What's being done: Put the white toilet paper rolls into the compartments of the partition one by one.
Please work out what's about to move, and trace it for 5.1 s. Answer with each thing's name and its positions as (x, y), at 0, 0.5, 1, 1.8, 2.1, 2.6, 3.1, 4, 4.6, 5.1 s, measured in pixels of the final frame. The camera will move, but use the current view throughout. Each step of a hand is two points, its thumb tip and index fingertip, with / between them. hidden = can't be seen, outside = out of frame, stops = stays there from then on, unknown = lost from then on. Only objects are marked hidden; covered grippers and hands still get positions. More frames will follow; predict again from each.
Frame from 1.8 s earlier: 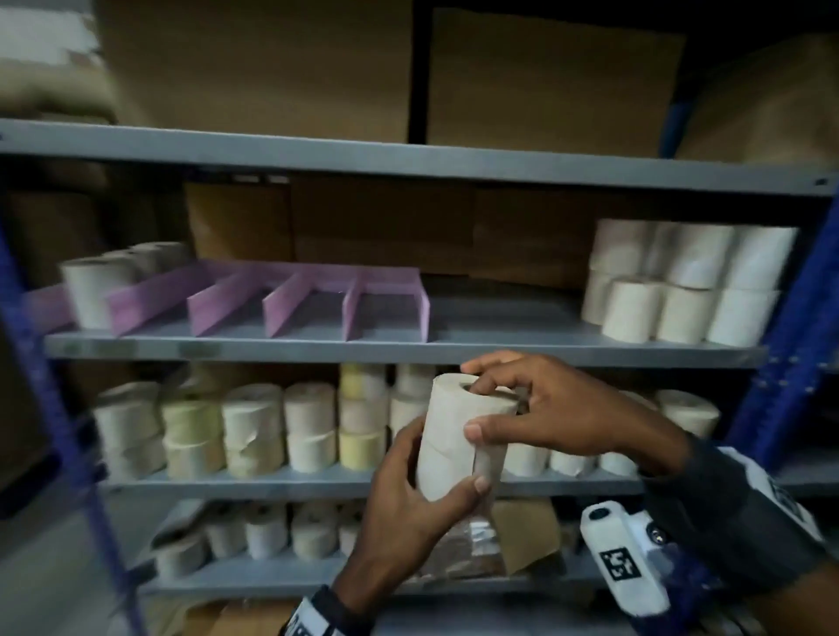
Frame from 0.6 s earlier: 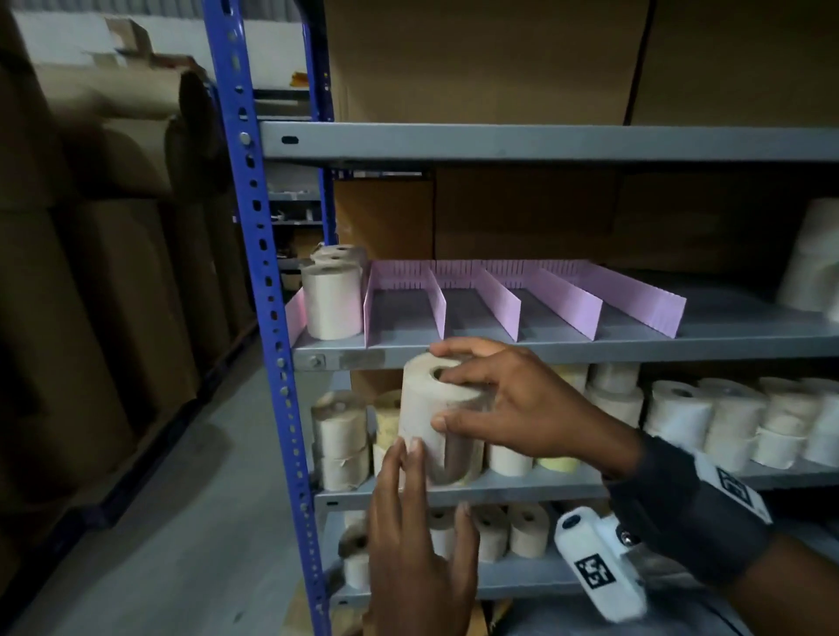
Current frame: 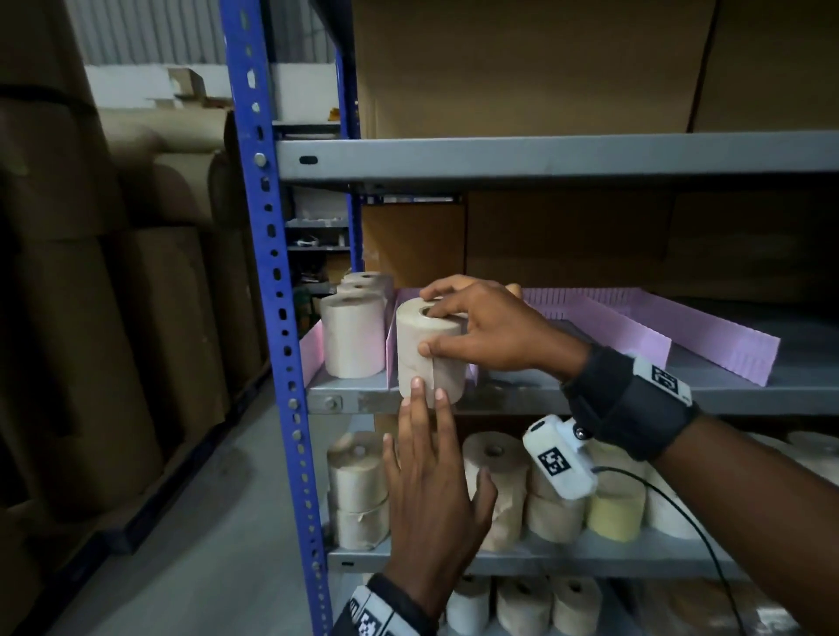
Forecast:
white paper roll: (430, 350) (431, 341) (430, 320) (428, 304) (428, 303) (425, 293) stops
left hand: (486, 470)/(441, 392) (473, 447)/(439, 380) (465, 421)/(445, 389) (460, 414)/(445, 388) (460, 418)/(446, 393) (453, 436)/(447, 388) (743, 621)/(739, 563) outside outside outside
right hand: (423, 347)/(420, 321) (424, 328)/(430, 323) (425, 308)/(439, 300) (426, 298)/(433, 283) (427, 288)/(437, 280) (507, 321)/(507, 311) outside outside outside outside

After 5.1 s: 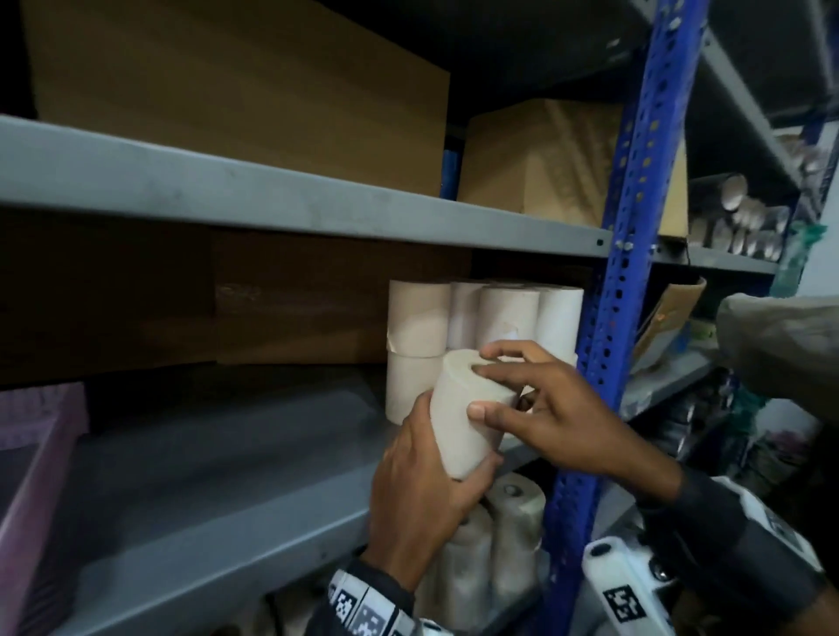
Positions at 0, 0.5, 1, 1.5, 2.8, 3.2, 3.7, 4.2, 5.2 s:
white paper roll: (468, 412) outside hidden hidden hidden hidden hidden hidden hidden
left hand: (505, 461)/(444, 393) outside unknown

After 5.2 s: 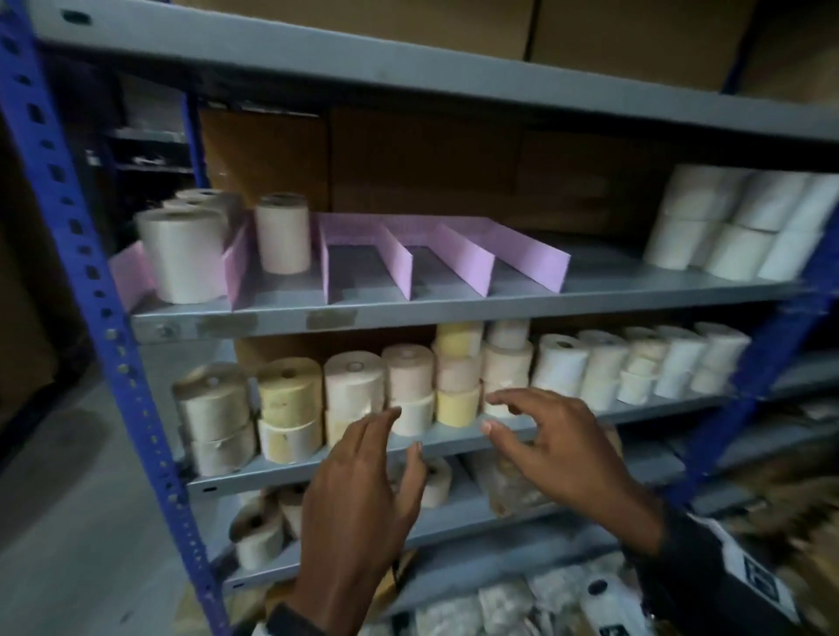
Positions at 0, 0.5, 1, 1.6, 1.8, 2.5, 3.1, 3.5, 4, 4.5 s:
white paper roll: (695, 193) (695, 193) (695, 193) (693, 188) (690, 189) (756, 204) (791, 326) (688, 394) (454, 481) (292, 376)
left hand: (422, 462)/(406, 423) (664, 388)/(654, 369) (763, 250)/(745, 239) (698, 214)/(680, 191) (701, 212)/(700, 187) (780, 221)/(743, 213) (820, 364)/(754, 315) (718, 443)/(647, 361) (495, 549)/(416, 429) (346, 522)/(304, 429)
right hand: (488, 429)/(486, 403) (717, 391)/(709, 377) (801, 252)/(792, 245) (703, 179)/(708, 164) (696, 178)/(700, 161) (779, 183)/(764, 168) outside/(801, 290) (760, 389)/(698, 353) (489, 490)/(441, 426) (287, 374)/(286, 316)

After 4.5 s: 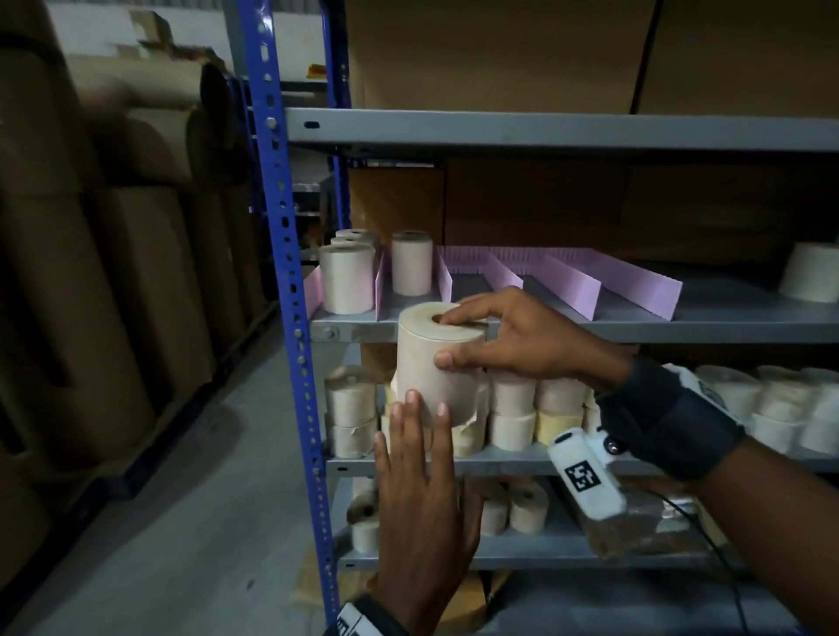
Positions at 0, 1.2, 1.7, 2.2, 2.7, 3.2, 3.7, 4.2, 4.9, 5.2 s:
white paper roll: (439, 363) (411, 281) stops
white paper roll: (811, 271) (811, 271) (811, 271) (811, 271) (811, 271) (811, 271) (811, 271) (811, 271) (816, 271) outside
left hand: (468, 491)/(442, 407) (428, 400)/(410, 342) (427, 400)/(410, 344) (421, 385)/(407, 327) (496, 445)/(489, 383) (745, 445)/(741, 421) outside (826, 268)/(809, 264) (812, 287)/(809, 279) outside
right hand: (444, 357)/(436, 320) (403, 268)/(412, 265) (406, 267)/(409, 263) (427, 259)/(424, 246) (594, 399)/(587, 375) outside outside outside (817, 259)/(820, 235) outside

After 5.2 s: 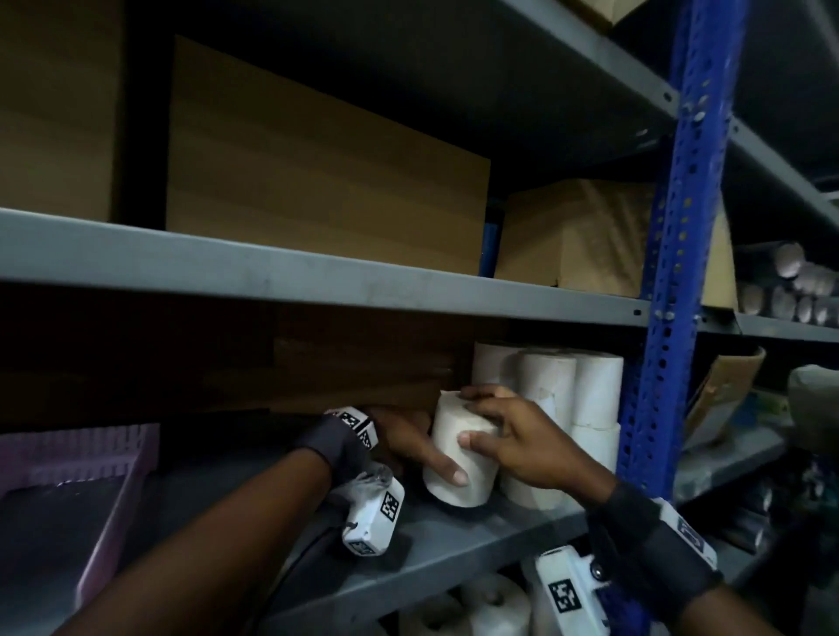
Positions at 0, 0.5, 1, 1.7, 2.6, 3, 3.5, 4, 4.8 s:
white paper roll: (463, 449) outside hidden hidden hidden hidden outside outside outside
left hand: (462, 476)/(485, 455) outside/(550, 595) unknown
right hand: (460, 434)/(457, 406) outside/(531, 615) unknown

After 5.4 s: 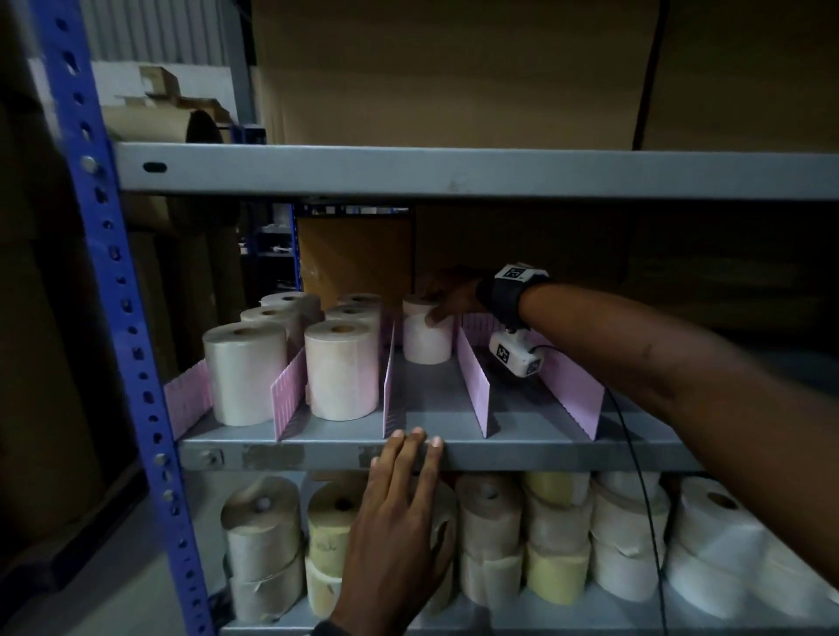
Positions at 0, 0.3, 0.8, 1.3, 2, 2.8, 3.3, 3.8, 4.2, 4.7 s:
left hand: (449, 543)/(433, 454) (451, 539)/(434, 446) outside/(487, 578) outside outside outside outside outside outside outside
right hand: (431, 320)/(426, 294) (438, 314)/(446, 302) (640, 585)/(623, 522) outside outside outside outside outside outside outside

